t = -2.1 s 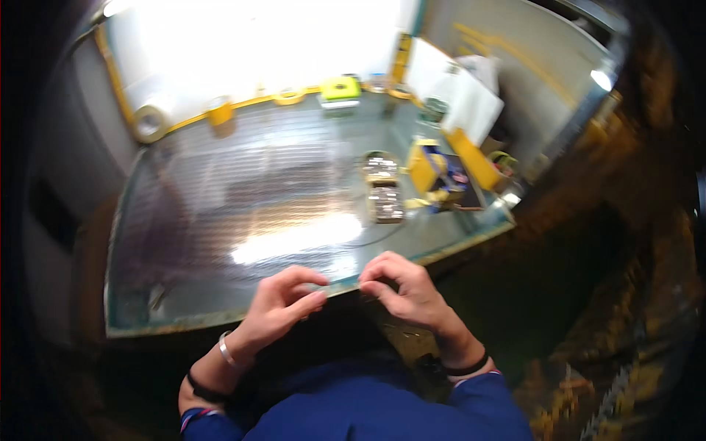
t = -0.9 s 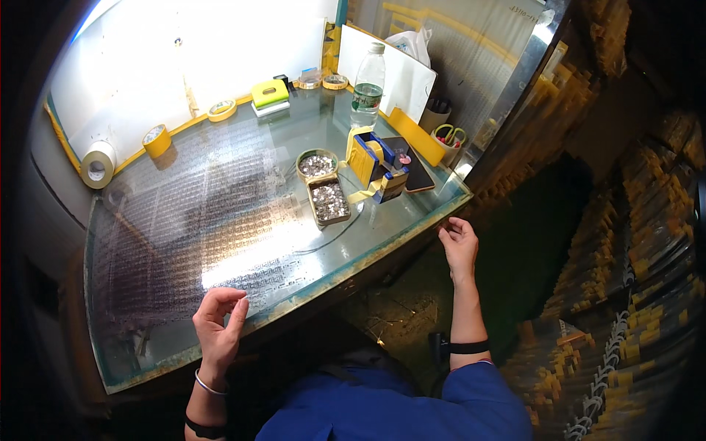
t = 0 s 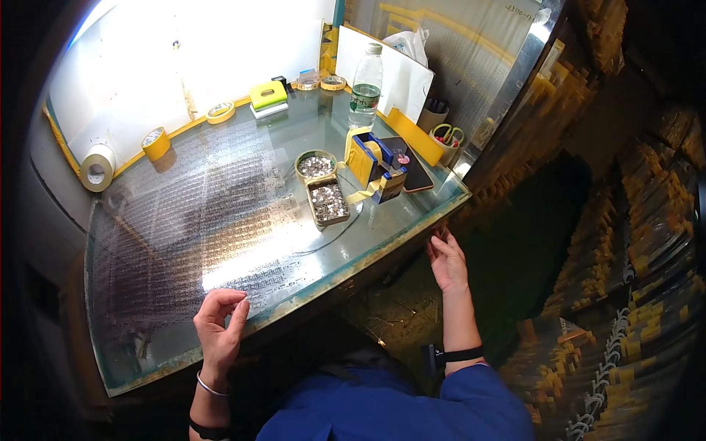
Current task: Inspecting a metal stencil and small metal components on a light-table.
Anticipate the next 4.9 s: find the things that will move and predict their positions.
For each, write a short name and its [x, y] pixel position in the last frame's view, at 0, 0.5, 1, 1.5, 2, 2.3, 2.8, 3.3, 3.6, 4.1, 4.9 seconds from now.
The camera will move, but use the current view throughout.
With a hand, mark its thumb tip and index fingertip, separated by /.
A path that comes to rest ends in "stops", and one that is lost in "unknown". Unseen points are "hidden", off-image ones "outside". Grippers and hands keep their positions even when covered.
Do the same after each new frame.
transparent patterned stencil sheet: [204, 228] [204, 228] [204, 228] [191, 254] [186, 244] [189, 238] [189, 236] [191, 239] stops
left hand: [245, 304]/[243, 300] [243, 305]/[242, 301] [283, 322]/[280, 313] [289, 329]/[283, 324] [245, 290]/[262, 285] [243, 287]/[256, 279] [244, 284]/[253, 274] [245, 284]/[256, 279] [246, 284]/[256, 279] unknown
right hand: [435, 238]/[441, 223] [404, 267]/[402, 263] [317, 307]/[306, 290] [284, 282]/[274, 277] [288, 286]/[278, 285] [298, 282]/[289, 280] [334, 207]/[335, 202] [329, 205]/[333, 202] [334, 198]/[334, 195] stops

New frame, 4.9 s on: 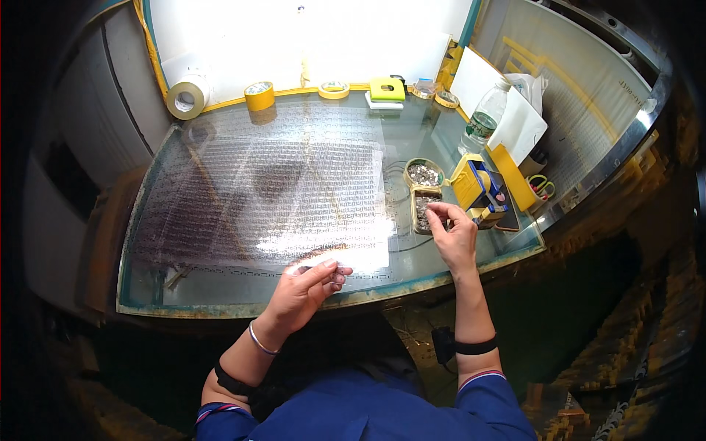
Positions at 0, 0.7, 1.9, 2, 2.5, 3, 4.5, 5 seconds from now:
small metal pin: [427, 206] [429, 209] [428, 213] [430, 209] [430, 212] [430, 206] [341, 276] hidden
right hand: [431, 213]/[433, 205] [432, 210]/[435, 207] [434, 217]/[433, 210] [434, 216]/[434, 209] [433, 217]/[433, 211] [432, 212]/[434, 207] [352, 282]/[347, 276] [510, 194]/[513, 191]

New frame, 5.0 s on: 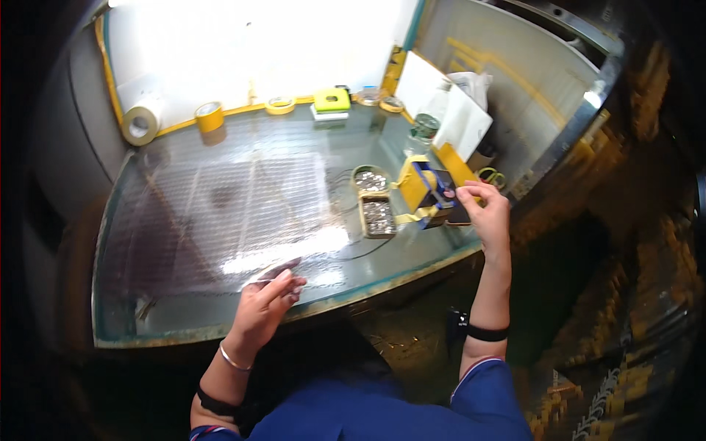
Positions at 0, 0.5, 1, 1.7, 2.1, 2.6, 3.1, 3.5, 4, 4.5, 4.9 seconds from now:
clear tape strip: hidden hidden [447, 205] [350, 243] [342, 265] [337, 266] [342, 265] [333, 265] hidden hidden hidden
right hand: [460, 192]/[463, 189] [443, 198]/[447, 200] [453, 212]/[458, 209] [352, 256]/[355, 248] [344, 270]/[345, 265] [340, 272]/[341, 269] [346, 258]/[347, 251] [334, 261]/[330, 283] [457, 187]/[458, 187] [449, 193]/[454, 194] [454, 214]/[461, 210]

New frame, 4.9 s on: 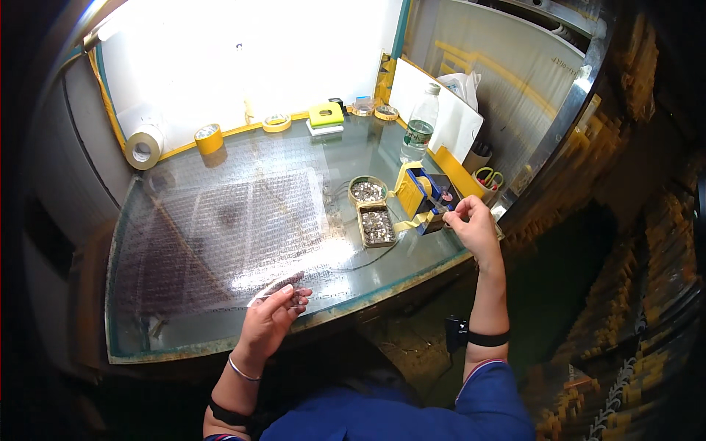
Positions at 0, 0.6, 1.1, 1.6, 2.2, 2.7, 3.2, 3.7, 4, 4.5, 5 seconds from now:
transparent patterned stencil sheet: [243, 232] [230, 243] [226, 246] [228, 246] [228, 244] [225, 244] [269, 265] [271, 223] [260, 226] [250, 233] [249, 230]
clear tape strip: [440, 209] [314, 298] [302, 297] [300, 296] [298, 295] hidden hidden hidden hidden hidden hidden
left hand: [287, 287]/[298, 284] [290, 285]/[302, 277] [288, 284]/[297, 283] [287, 285]/[300, 277] [287, 285]/[305, 276] [280, 292]/[298, 282] [327, 347]/[347, 343] [219, 298]/[201, 273] [289, 340]/[305, 344] [281, 291]/[297, 285] [291, 298]/[303, 286]
right hand: [449, 215]/[455, 210] [320, 303]/[322, 297] [307, 303]/[309, 299] [331, 282]/[350, 267] [301, 296]/[304, 312] [351, 253]/[322, 263] [361, 225]/[363, 203] [379, 235]/[382, 215] [334, 261]/[336, 240] [366, 237]/[366, 234] [375, 227]/[378, 226]

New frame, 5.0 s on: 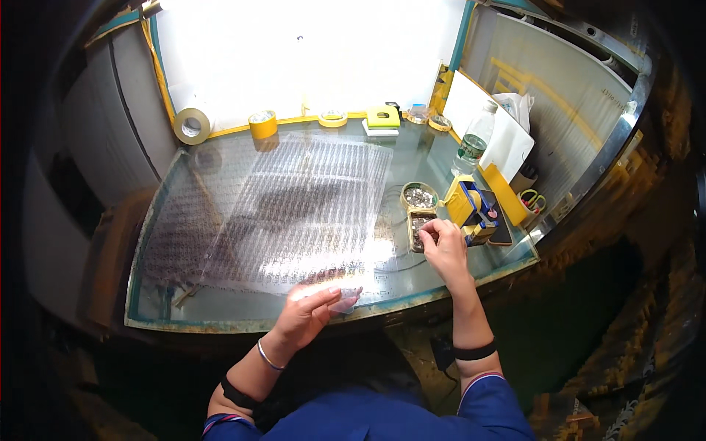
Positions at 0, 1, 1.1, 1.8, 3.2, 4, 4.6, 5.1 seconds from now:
small metal pin: hidden [400, 244] [394, 249] [364, 279] hidden hidden hidden hidden
left hand: [335, 289]/[349, 279] [337, 284]/[350, 270] [337, 284]/[350, 270] [335, 284]/[349, 271] [332, 277]/[346, 271] stops
right hand: [423, 233]/[426, 233] [408, 246]/[409, 241] [401, 252]/[402, 247] [380, 289]/[371, 279] [428, 236]/[431, 231] stops

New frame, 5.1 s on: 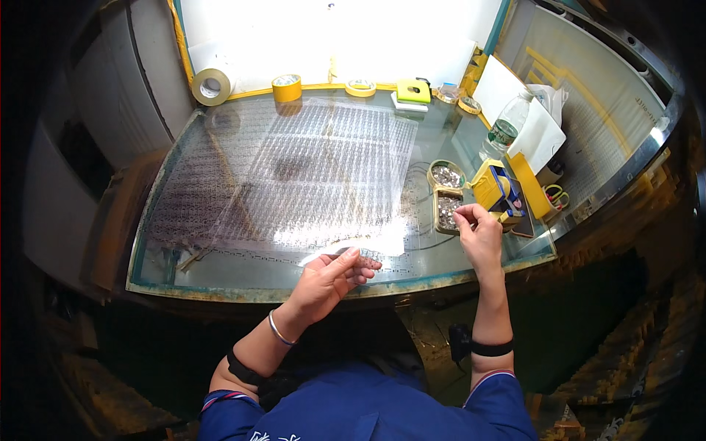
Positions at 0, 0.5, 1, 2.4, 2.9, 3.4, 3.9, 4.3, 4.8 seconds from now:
transparent patterned stencil sheet: [323, 185] [322, 185] [323, 186] [322, 186] [323, 186] [329, 184] [337, 178] stops
small metal pin: [455, 213] [373, 259] [381, 256] [376, 264] hidden hidden hidden hidden hidden
clear tape strip: hidden hidden hidden hidden hidden hidden hidden [510, 200] [503, 222]
right hand: [455, 217]/[457, 213] [386, 263]/[380, 256] [397, 269]/[389, 257] [394, 270]/[387, 262] [388, 271]/[385, 263] [484, 221]/[491, 212] [514, 207]/[517, 212] [519, 205]/[522, 206] [503, 230]/[509, 223]

